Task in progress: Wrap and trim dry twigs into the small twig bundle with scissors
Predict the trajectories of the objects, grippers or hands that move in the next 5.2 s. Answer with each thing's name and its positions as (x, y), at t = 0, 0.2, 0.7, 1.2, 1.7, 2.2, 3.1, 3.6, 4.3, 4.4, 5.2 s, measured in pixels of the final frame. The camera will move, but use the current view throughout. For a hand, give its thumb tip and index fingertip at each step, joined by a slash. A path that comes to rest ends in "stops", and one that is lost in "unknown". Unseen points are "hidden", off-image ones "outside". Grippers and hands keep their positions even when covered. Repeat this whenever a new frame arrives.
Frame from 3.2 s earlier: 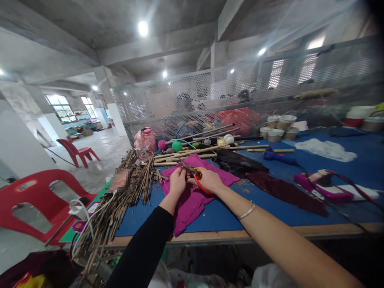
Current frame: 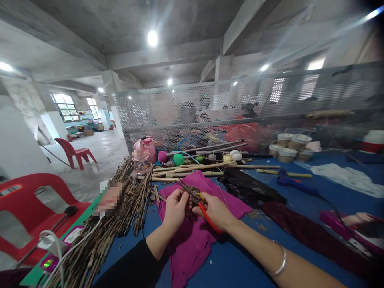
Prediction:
red-handled scissors: (200, 202) (201, 201) (201, 202) (200, 203) (201, 203) (200, 203) (200, 204) (200, 203) (200, 204) (200, 204) (227, 190)
left hand: (189, 192)/(189, 197) (188, 190)/(188, 196) (190, 191)/(191, 193) (190, 191)/(192, 193) (187, 190)/(188, 195) (187, 191)/(189, 193) (186, 189)/(188, 194) (183, 189)/(187, 195) (183, 190)/(185, 199) (183, 190)/(185, 199) (182, 191)/(183, 187)
right hand: (195, 209)/(196, 203) (195, 206)/(198, 204) (194, 209)/(196, 200) (192, 209)/(194, 200) (193, 208)/(195, 202) (193, 209)/(194, 202) (193, 209)/(195, 202) (193, 210)/(196, 201) (194, 211)/(197, 205) (193, 210)/(198, 207) (221, 196)/(227, 195)

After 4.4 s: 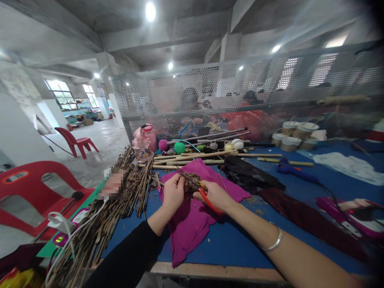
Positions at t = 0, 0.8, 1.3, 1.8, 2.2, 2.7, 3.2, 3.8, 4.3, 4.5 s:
red-handled scissors: (200, 190) (227, 177) (227, 173) (201, 186) (207, 184) (203, 186) stops
thin dry twig: (223, 181) (223, 181) (227, 182) (198, 199) (200, 201) (197, 195) (196, 193) (197, 198) stops
left hand: (184, 177)/(185, 185) (183, 178)/(184, 174) (187, 179)/(188, 176) (195, 180)/(197, 183) (195, 179)/(195, 178) (196, 181)/(196, 183) (196, 181)/(196, 183) (194, 181)/(196, 181) (194, 182)/(198, 187) (195, 182)/(198, 185)
right hand: (193, 195)/(198, 192) (221, 183)/(227, 182) (226, 177)/(227, 176) (196, 200)/(199, 194) (199, 189)/(201, 184) (197, 194)/(198, 184) (197, 194)/(199, 185) (198, 192)/(200, 185) (196, 196)/(200, 186) (196, 195)/(199, 186)

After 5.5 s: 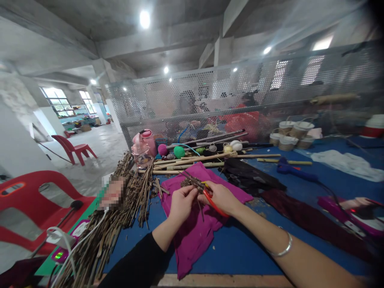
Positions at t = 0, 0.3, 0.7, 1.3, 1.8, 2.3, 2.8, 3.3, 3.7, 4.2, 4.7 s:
thin dry twig: (199, 204) (199, 201) (198, 199) (197, 198) (197, 198) (196, 195) stops

